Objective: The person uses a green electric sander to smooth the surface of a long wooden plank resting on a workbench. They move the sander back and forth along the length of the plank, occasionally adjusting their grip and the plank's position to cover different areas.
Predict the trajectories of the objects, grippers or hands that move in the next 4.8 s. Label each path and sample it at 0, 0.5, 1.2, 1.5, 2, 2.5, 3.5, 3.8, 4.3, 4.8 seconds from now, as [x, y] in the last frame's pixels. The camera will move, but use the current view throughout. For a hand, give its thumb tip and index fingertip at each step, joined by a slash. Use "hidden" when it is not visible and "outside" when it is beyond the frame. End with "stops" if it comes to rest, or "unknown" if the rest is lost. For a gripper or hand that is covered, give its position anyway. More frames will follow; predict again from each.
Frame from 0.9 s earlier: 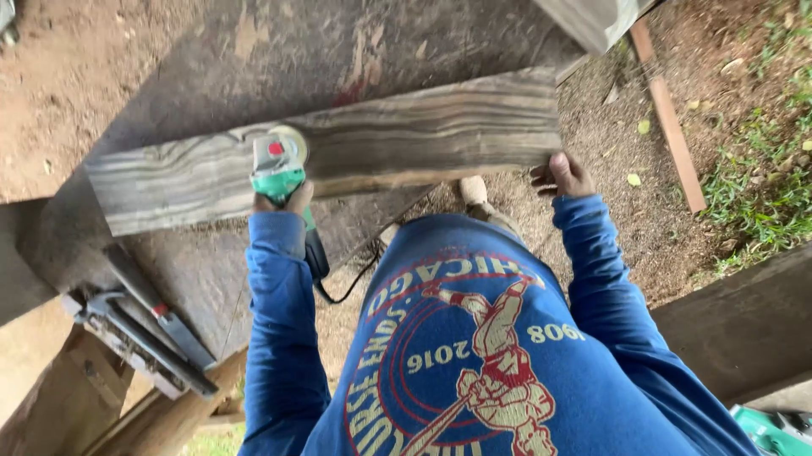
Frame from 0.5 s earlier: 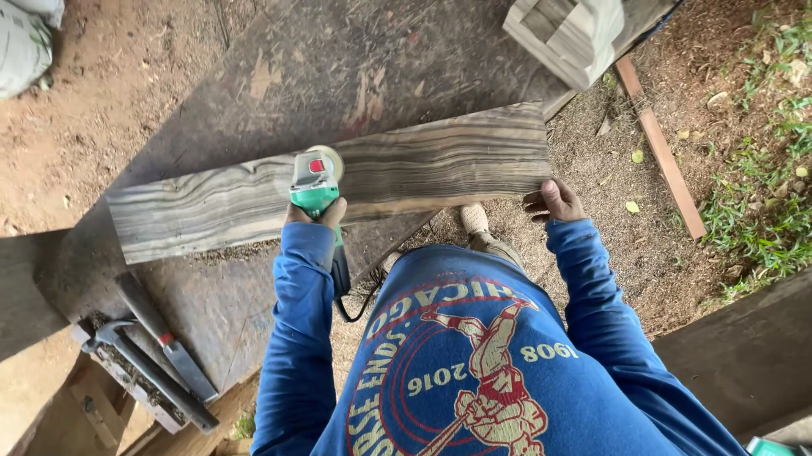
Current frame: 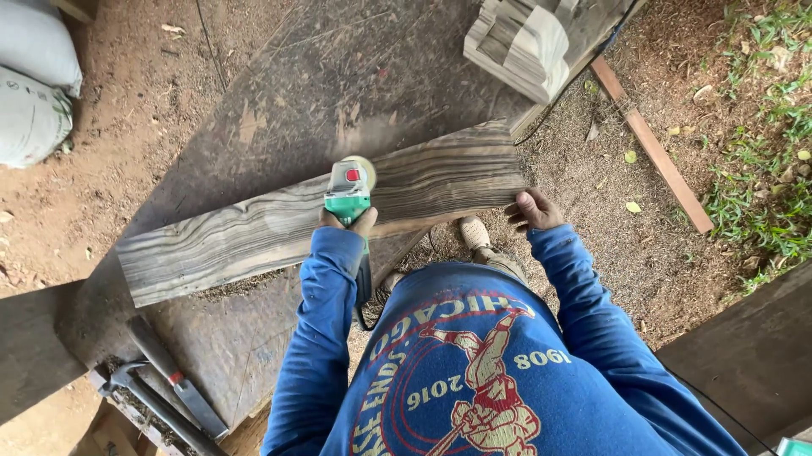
green electric sander: [348, 196] [395, 179] [452, 150] [476, 140] [497, 185] [498, 202] [423, 222] [397, 227] [362, 232] [331, 235]
long striped wooden plank: [330, 212] [327, 209] [322, 211] [317, 202] [310, 203] [296, 206] [315, 200] [316, 199] stops
left hand: [372, 212]/[350, 201] [419, 201]/[391, 186] [473, 177]/[431, 161] [499, 169]/[471, 151] [509, 218]/[463, 183] [508, 233]/[469, 207] [439, 249]/[405, 238] [419, 252]/[382, 239] [385, 254]/[352, 249] [358, 256]/[326, 254]
right hand: [523, 193]/[517, 189] [517, 195]/[512, 189] [510, 195]/[505, 188] [514, 198]/[504, 199] [548, 216]/[529, 216] [552, 210]/[534, 211] [529, 193]/[524, 196] [528, 192]/[524, 194] [527, 187]/[524, 193] [527, 182]/[529, 185]

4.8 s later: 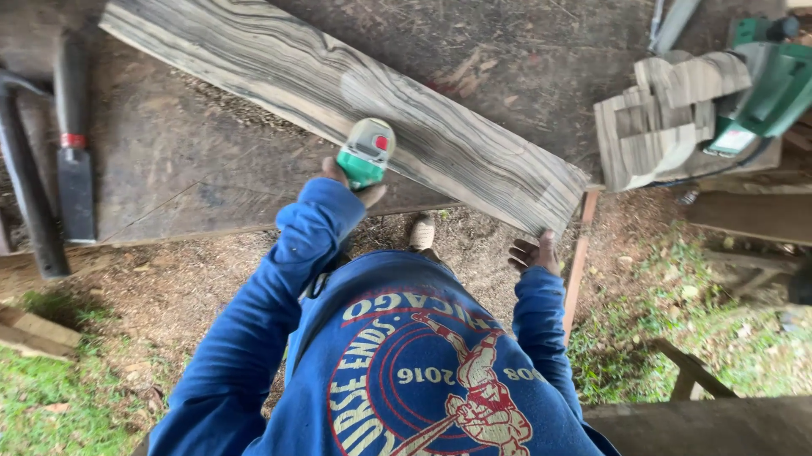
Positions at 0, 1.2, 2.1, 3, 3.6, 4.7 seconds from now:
green electric sander: [365, 156] [283, 133] [196, 102] [174, 76] [236, 94] [321, 137]
long striped wooden plank: [355, 101] [400, 136] [411, 136] [430, 148] [417, 144] [381, 134]
left hand: [381, 196]/[342, 169] [311, 165]/[281, 156] [235, 129]/[198, 122] [211, 99]/[188, 100] [266, 122]/[238, 111] [338, 171]/[323, 139]
right hand: [553, 235]/[537, 236] [563, 247]/[548, 249] [574, 244]/[552, 249] [571, 248]/[566, 250] [565, 244]/[571, 247] [534, 237]/[542, 233]

